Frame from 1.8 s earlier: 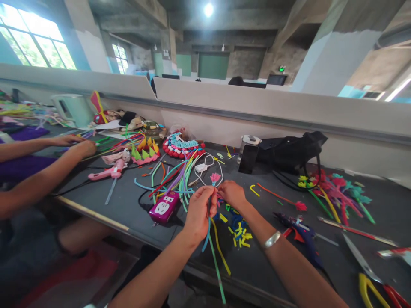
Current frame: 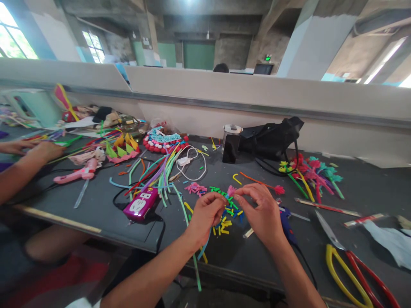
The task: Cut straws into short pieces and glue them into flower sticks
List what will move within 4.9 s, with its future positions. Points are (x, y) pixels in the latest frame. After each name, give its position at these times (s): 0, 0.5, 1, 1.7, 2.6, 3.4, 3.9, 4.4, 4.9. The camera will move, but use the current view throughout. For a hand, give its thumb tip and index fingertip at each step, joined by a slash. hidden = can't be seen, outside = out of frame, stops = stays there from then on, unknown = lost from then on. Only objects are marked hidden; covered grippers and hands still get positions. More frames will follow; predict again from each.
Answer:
blue stem with pink flower: (222, 206) (222, 207) (217, 218) (220, 199) (233, 205) (233, 205) (235, 206) (225, 200) (223, 202)
left hand: (227, 200)/(226, 204) (227, 201)/(227, 206) (226, 195)/(230, 202) (222, 194)/(224, 199) (233, 203)/(233, 209) (234, 203)/(234, 208) (235, 205)/(235, 210) (226, 196)/(229, 202) (225, 196)/(226, 205)
right hand: (236, 195)/(236, 197) (236, 195)/(235, 197) (247, 192)/(245, 192) (255, 201)/(254, 200) (244, 204)/(243, 205) (241, 205)/(240, 199) (245, 202)/(244, 204) (260, 201)/(258, 197) (270, 209)/(270, 205)

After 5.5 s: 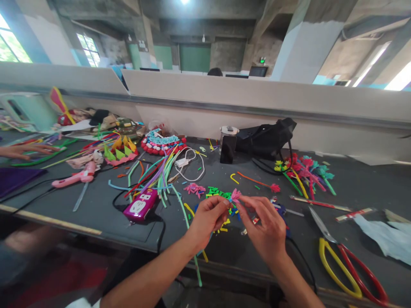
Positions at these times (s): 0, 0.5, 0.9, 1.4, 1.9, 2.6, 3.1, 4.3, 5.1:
blue stem with pink flower: (230, 204) (232, 204) (232, 204) (223, 201) (205, 215) (195, 212) (200, 212) (208, 215) (207, 216)
blue hot glue gun: (281, 210) (281, 210) (281, 210) (281, 210) (281, 210) (281, 210) (281, 210) (249, 194) (273, 180)
left hand: (230, 200)/(230, 209) (233, 203)/(233, 212) (231, 202)/(234, 211) (225, 196)/(223, 203) (216, 195)/(215, 201) (200, 186)/(203, 190) (206, 186)/(211, 192) (215, 189)/(218, 195) (214, 191)/(217, 196)
right hand: (241, 206)/(239, 200) (244, 205)/(241, 206) (245, 203)/(244, 200) (253, 200)/(253, 199) (244, 201)/(242, 201) (250, 201)/(250, 200) (285, 226)/(295, 232) (259, 200)/(249, 204) (263, 193)/(263, 183)

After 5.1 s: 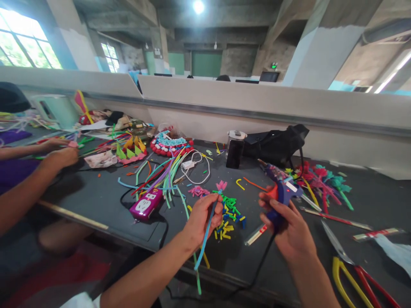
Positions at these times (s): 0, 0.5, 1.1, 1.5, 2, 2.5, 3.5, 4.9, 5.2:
blue stem with pink flower: (210, 220) (207, 225) (208, 227) (208, 227) (208, 227) (206, 227) (205, 225) (207, 209) (207, 212)
blue hot glue gun: (281, 188) (273, 207) (261, 216) (261, 215) (262, 215) (262, 214) (263, 215) (287, 211) (286, 211)
left hand: (219, 195)/(221, 201) (219, 196)/(220, 204) (219, 196)/(220, 205) (220, 196)/(221, 206) (222, 197)/(220, 207) (221, 197)/(220, 205) (219, 196)/(218, 202) (212, 192)/(211, 196) (213, 192)/(214, 196)
right hand: (271, 201)/(271, 191) (260, 220)/(256, 215) (253, 223)/(247, 224) (251, 222)/(245, 219) (250, 221)/(244, 218) (251, 222)/(245, 217) (252, 222)/(247, 226) (284, 223)/(291, 226) (286, 228)/(293, 233)

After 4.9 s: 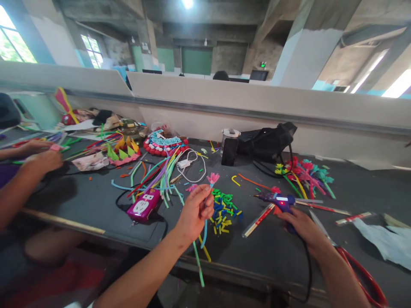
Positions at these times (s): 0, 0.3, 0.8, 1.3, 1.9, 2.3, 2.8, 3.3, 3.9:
blue stem with pink flower: (207, 205) (206, 208) (205, 211) (205, 214) (201, 212) (190, 206) (191, 206) (203, 210) (212, 214)
blue hot glue gun: (280, 203) (279, 203) (274, 200) (266, 205) (273, 212) (279, 217) stops
left hand: (211, 189)/(210, 193) (211, 190)/(213, 193) (211, 191)/(211, 196) (212, 193)/(213, 197) (208, 188)/(209, 192) (193, 181)/(195, 185) (195, 183)/(198, 188) (209, 187)/(211, 193) (219, 191)/(220, 196)
right hand: (277, 214)/(284, 217) (280, 218)/(286, 223) (272, 210)/(273, 218) (267, 212)/(271, 225) (277, 221)/(281, 229) (238, 204)/(234, 204) (207, 192)/(206, 195) (216, 196)/(216, 191) (227, 202)/(224, 201)

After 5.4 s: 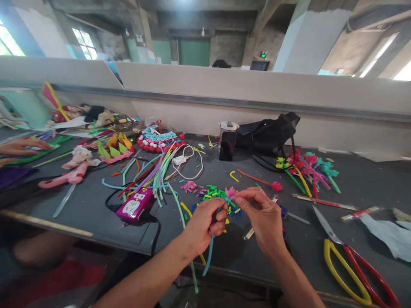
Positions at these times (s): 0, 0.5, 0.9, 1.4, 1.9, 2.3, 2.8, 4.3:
left hand: (227, 200)/(226, 209) (228, 201)/(226, 211) (228, 203)/(227, 212) (228, 203)/(227, 212) (228, 202)/(227, 211) (229, 203)/(229, 213) (229, 204)/(229, 213) (219, 197)/(219, 205)

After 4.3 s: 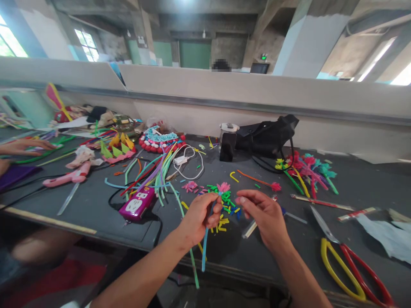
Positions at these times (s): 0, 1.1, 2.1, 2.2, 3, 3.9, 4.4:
blue stem with pink flower: (208, 224) (211, 229) (212, 228) (212, 228) (210, 221) (207, 234) (203, 224)
left hand: (219, 196)/(220, 204) (225, 202)/(224, 211) (226, 204)/(226, 211) (226, 203)/(226, 211) (225, 197)/(222, 205) (222, 208)/(222, 215) (216, 198)/(216, 203)
right hand: (240, 198)/(237, 195) (238, 200)/(236, 200) (238, 200)/(237, 199) (239, 199)/(238, 197) (248, 196)/(245, 194) (198, 190)/(198, 191) (220, 189)/(219, 193)

